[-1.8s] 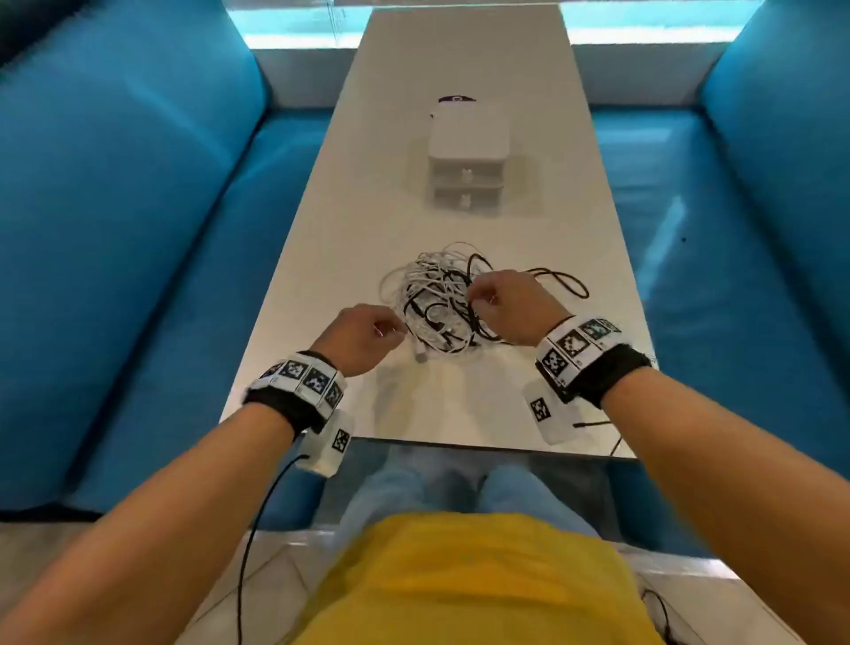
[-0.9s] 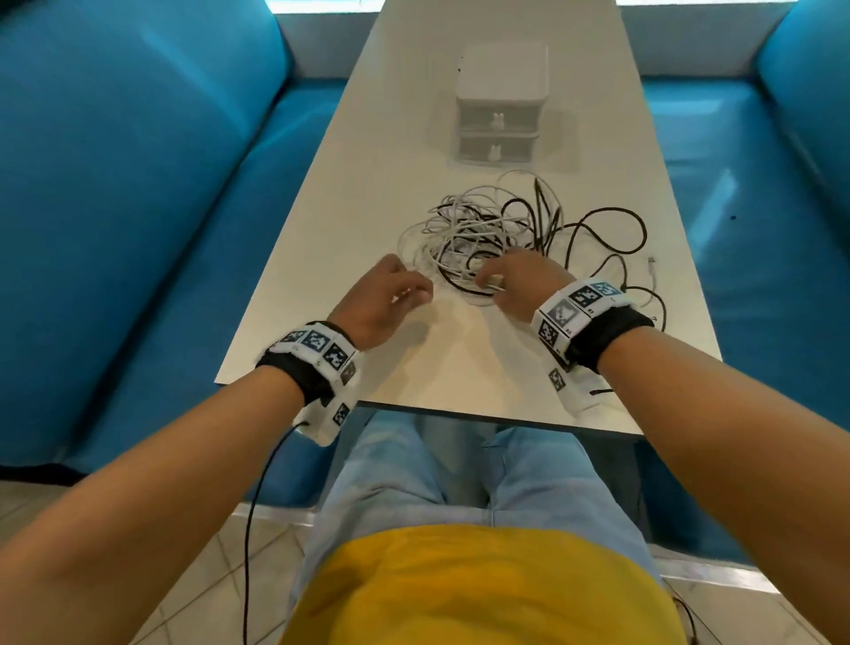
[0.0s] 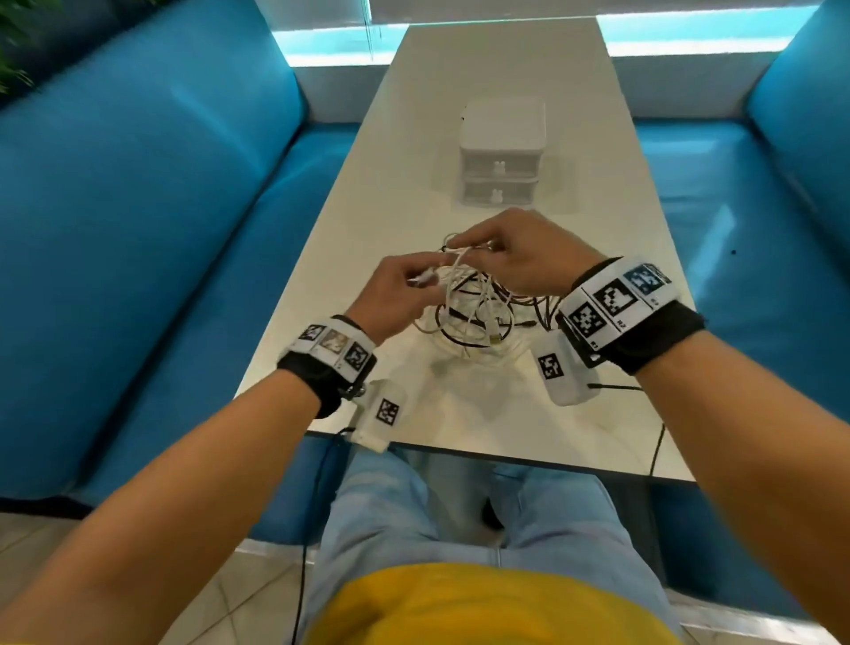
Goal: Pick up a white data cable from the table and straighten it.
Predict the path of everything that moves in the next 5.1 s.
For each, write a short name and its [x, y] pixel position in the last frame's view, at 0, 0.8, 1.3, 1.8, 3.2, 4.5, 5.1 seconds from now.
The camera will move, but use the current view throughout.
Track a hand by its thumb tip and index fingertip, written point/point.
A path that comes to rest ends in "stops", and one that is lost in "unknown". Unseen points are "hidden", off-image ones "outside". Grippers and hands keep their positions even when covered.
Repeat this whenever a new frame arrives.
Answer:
white data cable: [449, 271] [407, 290] [417, 245] [475, 134] [478, 255] [322, 147] [370, 173]
tangle of white and black cables: [478, 306] [469, 308] [473, 298] [480, 294] [483, 291] [476, 284] [491, 283]
left hand: [451, 292]/[460, 262] [427, 268]/[433, 260] [439, 212]/[445, 210] [472, 104]/[479, 108] [479, 259]/[482, 221] [458, 209]/[458, 174] [465, 218]/[475, 215]
right hand: [459, 251]/[443, 245] [486, 291]/[468, 276] [489, 266]/[484, 231] [494, 236]/[486, 241] [482, 229]/[476, 236] [474, 212]/[477, 226] [509, 226]/[504, 228]

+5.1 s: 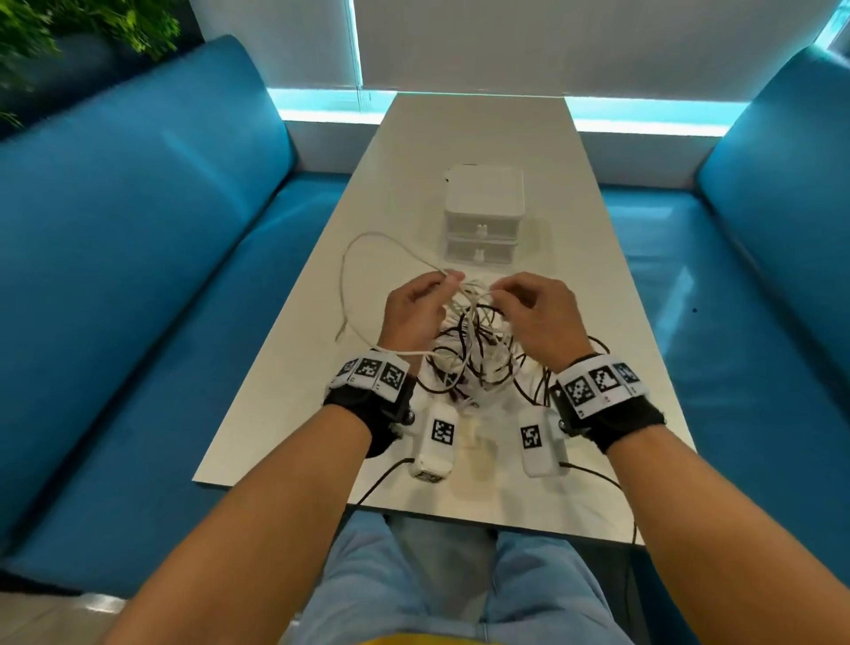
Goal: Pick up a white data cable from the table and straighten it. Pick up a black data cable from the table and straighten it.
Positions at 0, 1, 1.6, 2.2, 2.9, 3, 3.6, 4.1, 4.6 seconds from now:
white data cable: [361, 237] [646, 361] [626, 468] [712, 537] [602, 523] [560, 512] [494, 505] [514, 502] [508, 502]
black data cable: hidden [772, 527] [772, 527] [772, 527] [772, 527] [772, 527] [591, 398] [577, 417] [596, 420]
tangle of white and black cables: [475, 343] [491, 331] stops
left hand: [452, 282]/[461, 280] [503, 393]/[507, 401] [677, 390]/[709, 392] [685, 360]/[719, 378] [594, 334]/[610, 363] [552, 332]/[562, 357] [488, 360]/[473, 372] [546, 432]/[543, 380] [541, 397]/[529, 406]
right hand: [494, 291]/[489, 293] [739, 414]/[730, 425] [621, 506]/[598, 464] [717, 550]/[695, 559] [645, 534]/[655, 526] [628, 485]/[637, 486] [558, 392]/[567, 399] [547, 350]/[554, 363] [562, 368]/[554, 357]

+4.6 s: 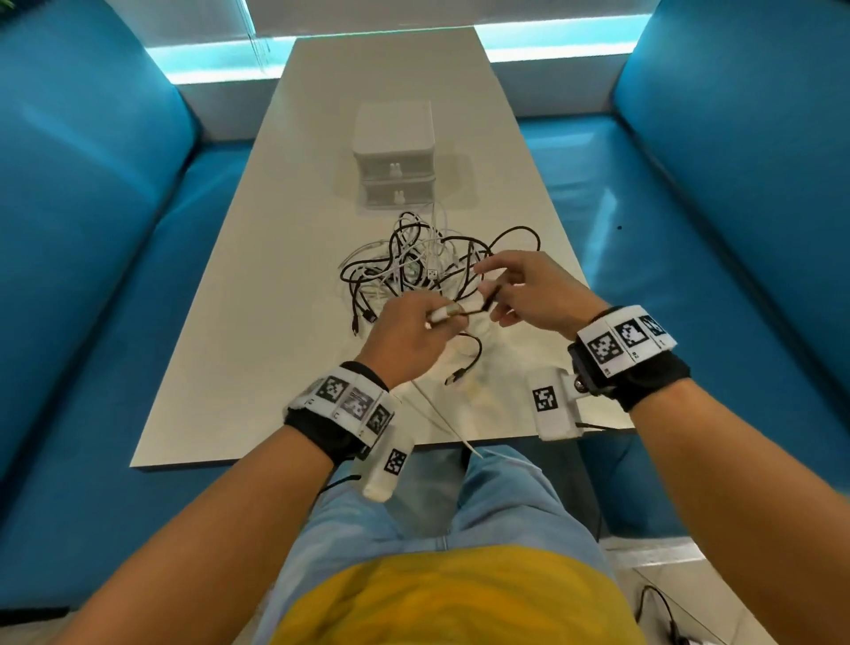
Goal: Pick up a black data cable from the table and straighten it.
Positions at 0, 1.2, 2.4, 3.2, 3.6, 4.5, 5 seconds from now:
white data cable: [445, 419] [457, 383] [379, 362] [402, 366] [379, 398] [377, 367] [375, 360]
black data cable: [478, 306] [469, 351] [434, 313] [426, 318] [434, 267] [416, 225] [265, 231]
left hand: [463, 317]/[453, 328] [432, 265]/[468, 272] [432, 275]/[434, 248] [437, 262]/[435, 272] [316, 221]/[325, 222] [419, 270]/[415, 277] [375, 242]/[394, 247]
right hand: [479, 286]/[471, 277] [441, 280]/[452, 281] [460, 241]/[450, 236] [434, 278]/[440, 251] [488, 286]/[483, 286] [415, 252]/[410, 235] [413, 249]/[426, 264]

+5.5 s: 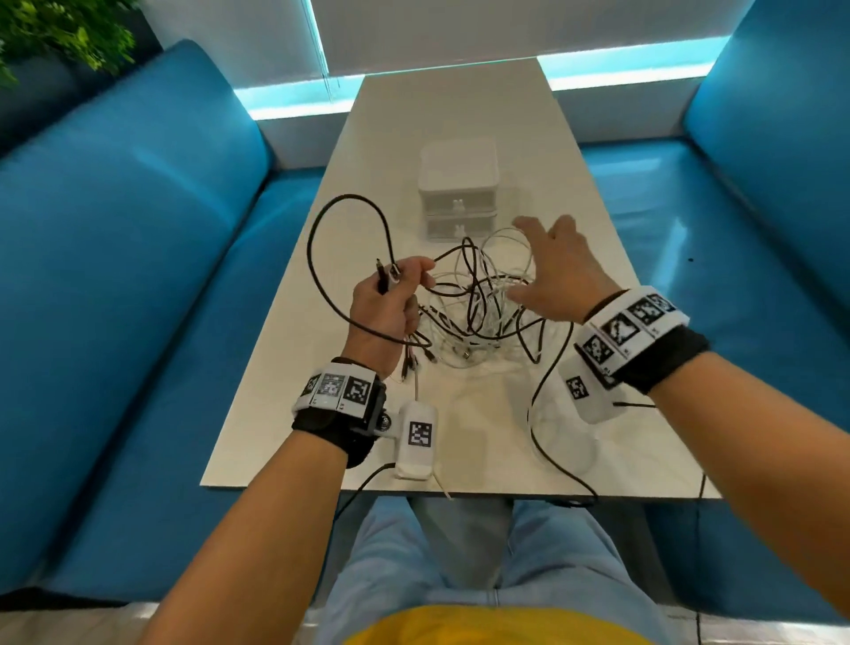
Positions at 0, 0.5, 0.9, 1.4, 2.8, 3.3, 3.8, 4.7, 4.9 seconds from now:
white data cable: [417, 386] [435, 377] [431, 391] [399, 390] [401, 381] [395, 389] [406, 412] [443, 425] [439, 419]
black data cable: [325, 293] [506, 401] [489, 429] [462, 431] [436, 405] [434, 407] [437, 436] [424, 421] [475, 408]
black data cable: hidden hidden [585, 295] [585, 295] [585, 295] [585, 295] [591, 286] [631, 320] [631, 320]
tangle of white and black cables: [475, 299] [479, 320] [480, 311] [472, 300] [470, 313] [499, 283] [522, 293] stops
left hand: [413, 264]/[430, 267] [475, 264]/[479, 261] [466, 259]/[482, 263] [420, 273]/[436, 266] [403, 253]/[420, 258] [392, 244]/[418, 245] [418, 268]/[443, 277] [508, 312]/[533, 316] [530, 339]/[550, 311]
right hand: [510, 288]/[517, 226] [459, 248]/[446, 249] [464, 356]/[488, 336] [503, 305]/[517, 272] [501, 317]/[514, 321] [537, 310]/[550, 249] [526, 381]/[528, 378] [529, 324]/[525, 319] [643, 369]/[643, 385]

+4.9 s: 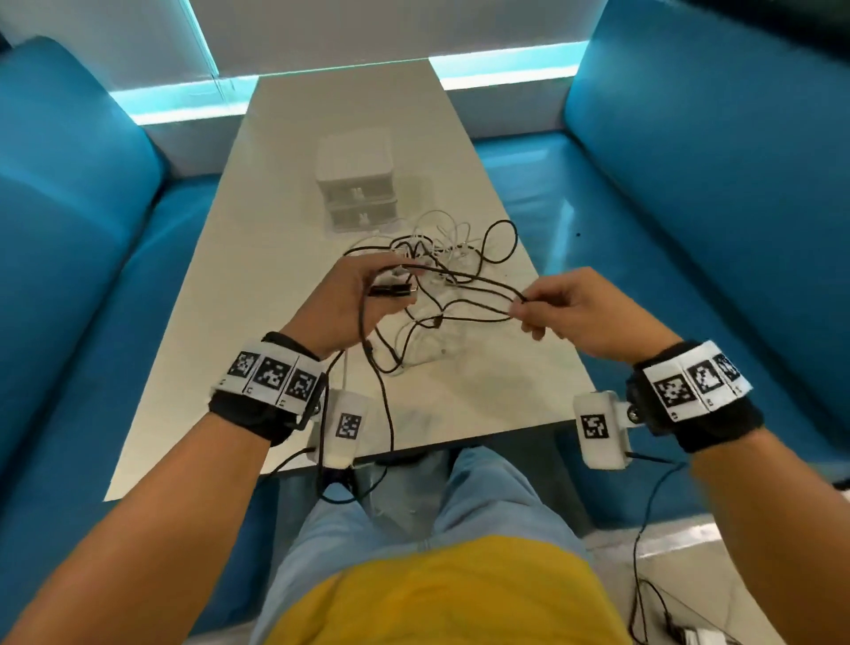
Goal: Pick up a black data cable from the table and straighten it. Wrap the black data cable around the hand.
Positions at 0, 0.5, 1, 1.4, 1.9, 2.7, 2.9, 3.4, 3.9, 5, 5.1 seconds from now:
white data cable: [344, 379] [436, 397] [545, 378] [551, 414] [555, 438] [574, 460] [588, 473] [575, 447] [642, 454] [520, 423] [511, 426]
black data cable: [377, 366] [552, 390] [508, 390] [527, 390] [528, 418] [535, 456] [543, 464] [566, 396] [639, 404] [527, 422] [518, 421]
left hand: [417, 296]/[430, 269] [464, 254]/[487, 261] [615, 264]/[636, 295] [624, 269]/[635, 306] [627, 291]/[629, 325] [611, 308]/[610, 338] [604, 320]/[594, 347] [591, 304]/[587, 334] [667, 318]/[662, 354] [526, 330]/[532, 347] [506, 330]/[511, 344]
right hand: [513, 310]/[515, 323] [706, 399]/[698, 401] [610, 416]/[607, 381] [555, 383]/[552, 383] [553, 406]/[557, 399] [559, 418]/[558, 411] [549, 444]/[535, 442] [544, 414]/[547, 424] [619, 400]/[640, 425] [523, 311]/[519, 305] [504, 308]/[502, 305]

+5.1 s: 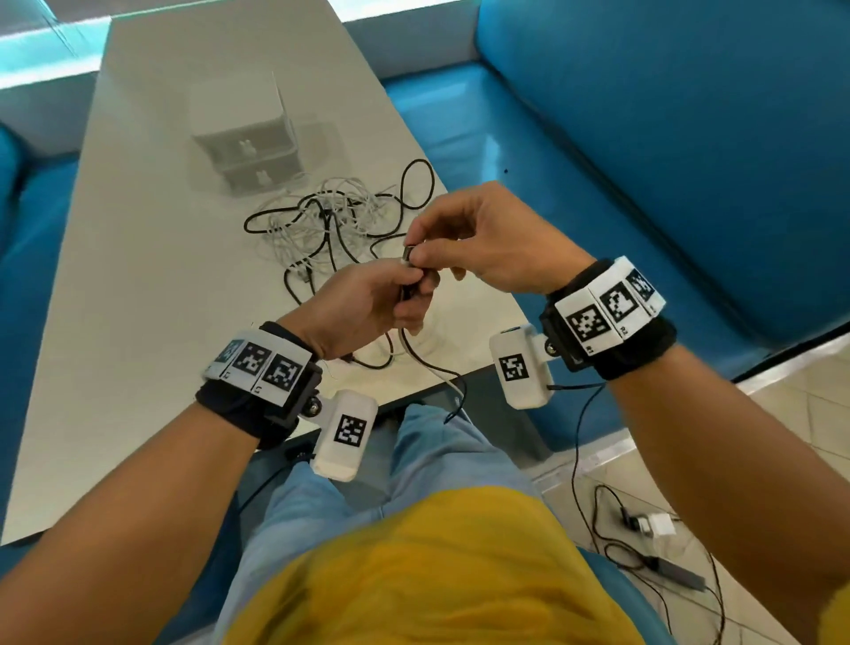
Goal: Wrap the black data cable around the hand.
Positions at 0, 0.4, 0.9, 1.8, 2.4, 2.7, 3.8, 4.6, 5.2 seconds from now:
white data cable: [438, 378] [400, 381] [394, 376] [338, 421] [362, 409] [363, 409] [307, 377] [288, 390] [267, 392]
black data cable: [445, 371] [409, 372] [399, 367] [343, 409] [354, 393] [352, 392] [311, 369] [292, 376] [267, 372]
black data cable: [401, 215] [401, 215] [401, 215] [409, 259] [387, 243] [393, 240] [327, 237] [271, 260] [206, 221]
left hand: [420, 276]/[426, 290] [353, 282]/[357, 284] [345, 236]/[353, 251] [255, 303]/[269, 316] [250, 271]/[293, 283] [289, 278]/[303, 296] [340, 272]/[336, 250] [196, 233]/[201, 227] [142, 168]/[158, 187]
right hand: [414, 253]/[411, 249] [342, 257]/[337, 247] [326, 218]/[321, 218] [349, 355]/[350, 348] [304, 309]/[307, 298] [297, 317]/[315, 295] [327, 244]/[313, 236] [391, 176]/[391, 179] [258, 266]/[274, 266]

